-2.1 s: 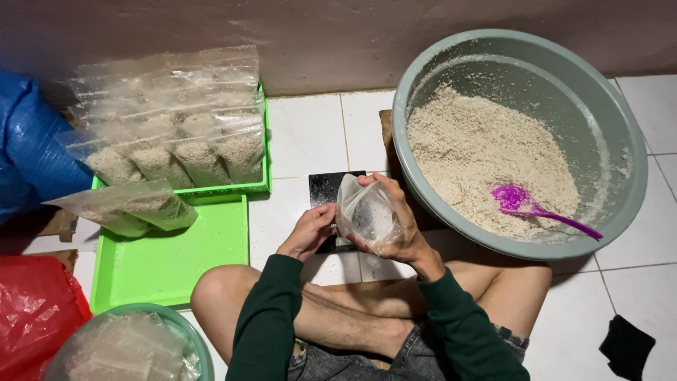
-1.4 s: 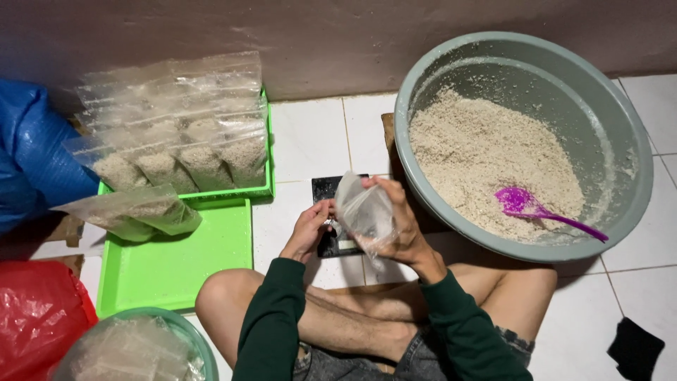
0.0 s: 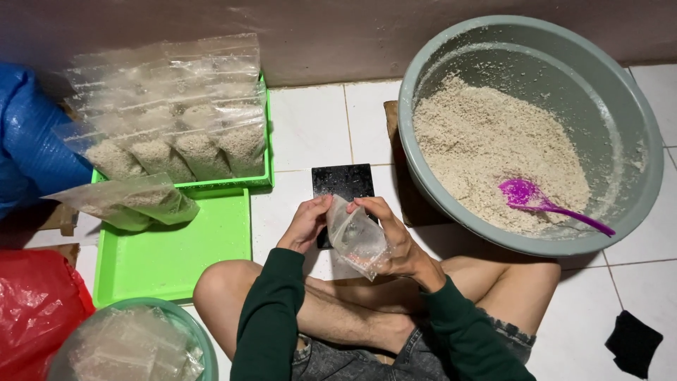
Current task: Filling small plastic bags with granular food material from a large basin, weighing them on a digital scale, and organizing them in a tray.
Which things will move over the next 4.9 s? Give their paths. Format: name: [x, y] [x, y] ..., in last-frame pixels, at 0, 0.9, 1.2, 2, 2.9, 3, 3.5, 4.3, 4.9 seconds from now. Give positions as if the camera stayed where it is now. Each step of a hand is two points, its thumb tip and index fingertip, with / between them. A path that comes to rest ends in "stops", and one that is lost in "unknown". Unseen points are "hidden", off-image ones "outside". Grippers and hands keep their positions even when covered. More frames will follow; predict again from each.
small clear plastic bag: [357, 235] [358, 204] [341, 213] [341, 216] [502, 163] [497, 157] [491, 154] stops
purple plastic scoop: [535, 201] [535, 201] [535, 201] [535, 201] [543, 199] [540, 197] [578, 160] [573, 180] [574, 136]
left hand: [330, 195]/[338, 201] [334, 226]/[319, 168] [360, 239]/[341, 180] [360, 240]/[340, 182] [521, 199]/[511, 121] [518, 191]/[498, 118] [520, 187]/[486, 116] [516, 184]/[481, 115] [509, 184]/[479, 110]
right hand: [346, 259]/[354, 198] [346, 233]/[372, 167] [339, 248]/[353, 174] [337, 260]/[354, 187] [545, 194]/[549, 193] [550, 204]/[558, 207] [592, 168]/[596, 174] [604, 198]/[593, 209] [600, 155]/[587, 174]

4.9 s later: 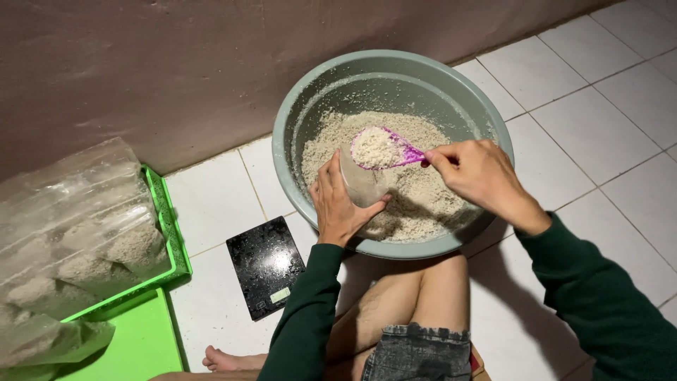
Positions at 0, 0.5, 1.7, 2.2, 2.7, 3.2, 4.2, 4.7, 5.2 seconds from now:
purple plastic scoop: [402, 155] [394, 153] [458, 162] [436, 190] [434, 148] [393, 157] [448, 174] [436, 184] [425, 139]
right hand: [435, 160]/[437, 176] [422, 162]/[421, 161] [475, 166]/[487, 171] [451, 189]/[459, 195] [466, 155]/[463, 170] [415, 166]/[421, 165] [463, 180]/[468, 186] [458, 184]/[464, 194] [451, 146]/[446, 145]

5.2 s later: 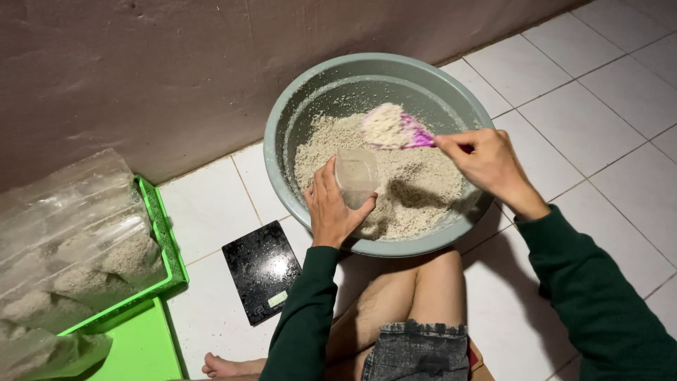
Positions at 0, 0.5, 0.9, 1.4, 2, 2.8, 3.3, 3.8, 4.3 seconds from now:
purple plastic scoop: [414, 137] [391, 153] [385, 155] [436, 165] [424, 178] [387, 158] [394, 153] [432, 172] [424, 192]
right hand: [440, 143]/[434, 142] [417, 161]/[416, 158] [414, 161]/[413, 158] [454, 166]/[460, 170] [451, 179]/[455, 189] [415, 166]/[415, 163] [430, 160]/[428, 157] [449, 173]/[452, 176] [444, 191]/[447, 199]

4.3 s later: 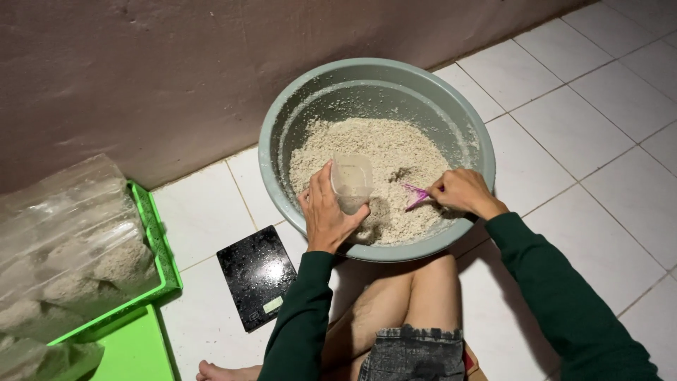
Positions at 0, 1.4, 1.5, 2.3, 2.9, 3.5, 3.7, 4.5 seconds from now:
purple plastic scoop: [418, 195] [381, 165] [379, 166] [414, 142] [420, 192] [418, 168] [412, 153] [383, 170]
right hand: [437, 194]/[441, 202] [407, 170]/[410, 169] [406, 172]/[409, 171] [440, 157]/[442, 157] [434, 189]/[445, 193] [445, 173]/[444, 176] [443, 160]/[443, 161] [412, 175]/[412, 174]

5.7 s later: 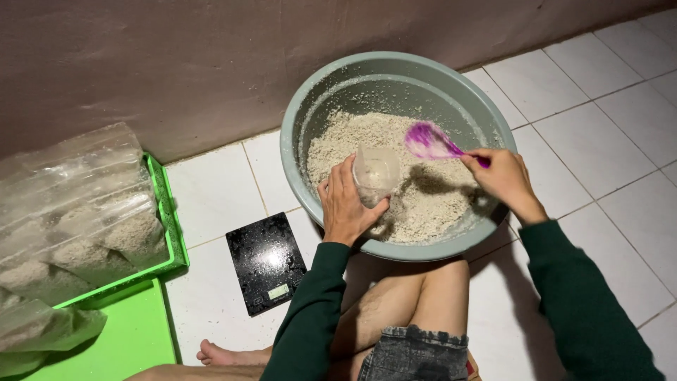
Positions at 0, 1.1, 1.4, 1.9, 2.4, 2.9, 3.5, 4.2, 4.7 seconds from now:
small clear plastic bag: [376, 175] [375, 175] [375, 176] [374, 178] [374, 177] [374, 178] [374, 177] [355, 192] [352, 188]
purple plastic scoop: [438, 145] [438, 194] [441, 167] [419, 153] [407, 160] [403, 161] [437, 200] stops
left hand: [384, 201]/[354, 154] [383, 202]/[352, 150] [384, 202]/[353, 151] [383, 202]/[354, 154] [385, 201]/[354, 154] [384, 202]/[354, 154] [392, 199]/[356, 154] [333, 168]/[338, 161] [330, 165]/[328, 165]
right hand: [467, 162]/[465, 161] [460, 194]/[456, 197] [472, 174]/[468, 174] [450, 162]/[437, 160] [433, 171]/[436, 173] [432, 175]/[434, 172] [456, 199]/[463, 204] [369, 197]/[371, 196] [375, 189]/[378, 192]

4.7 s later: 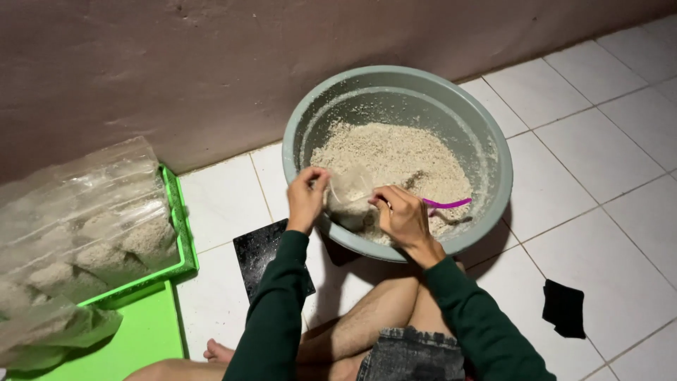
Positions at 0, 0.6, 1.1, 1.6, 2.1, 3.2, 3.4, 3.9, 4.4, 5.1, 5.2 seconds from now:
small clear plastic bag: [349, 197] [355, 195] [371, 193] [375, 193] [370, 187] stops
purple plastic scoop: [432, 204] [432, 204] [436, 193] [430, 194] [434, 206] [398, 171] [396, 171] [389, 176] [436, 172] [427, 193] [427, 181]
left hand: [328, 176]/[327, 176] [347, 186]/[330, 164] [384, 219]/[354, 158] [386, 215]/[354, 163] [388, 208]/[348, 165] stops
right hand: [369, 197]/[372, 200] [396, 193]/[398, 193] [455, 198]/[461, 200] [444, 191]/[450, 195] [455, 204]/[452, 210] [427, 179]/[425, 178] [424, 179]/[426, 178] [418, 189]/[418, 184] [462, 182]/[468, 183] [454, 200]/[452, 201] [457, 193]/[454, 191]

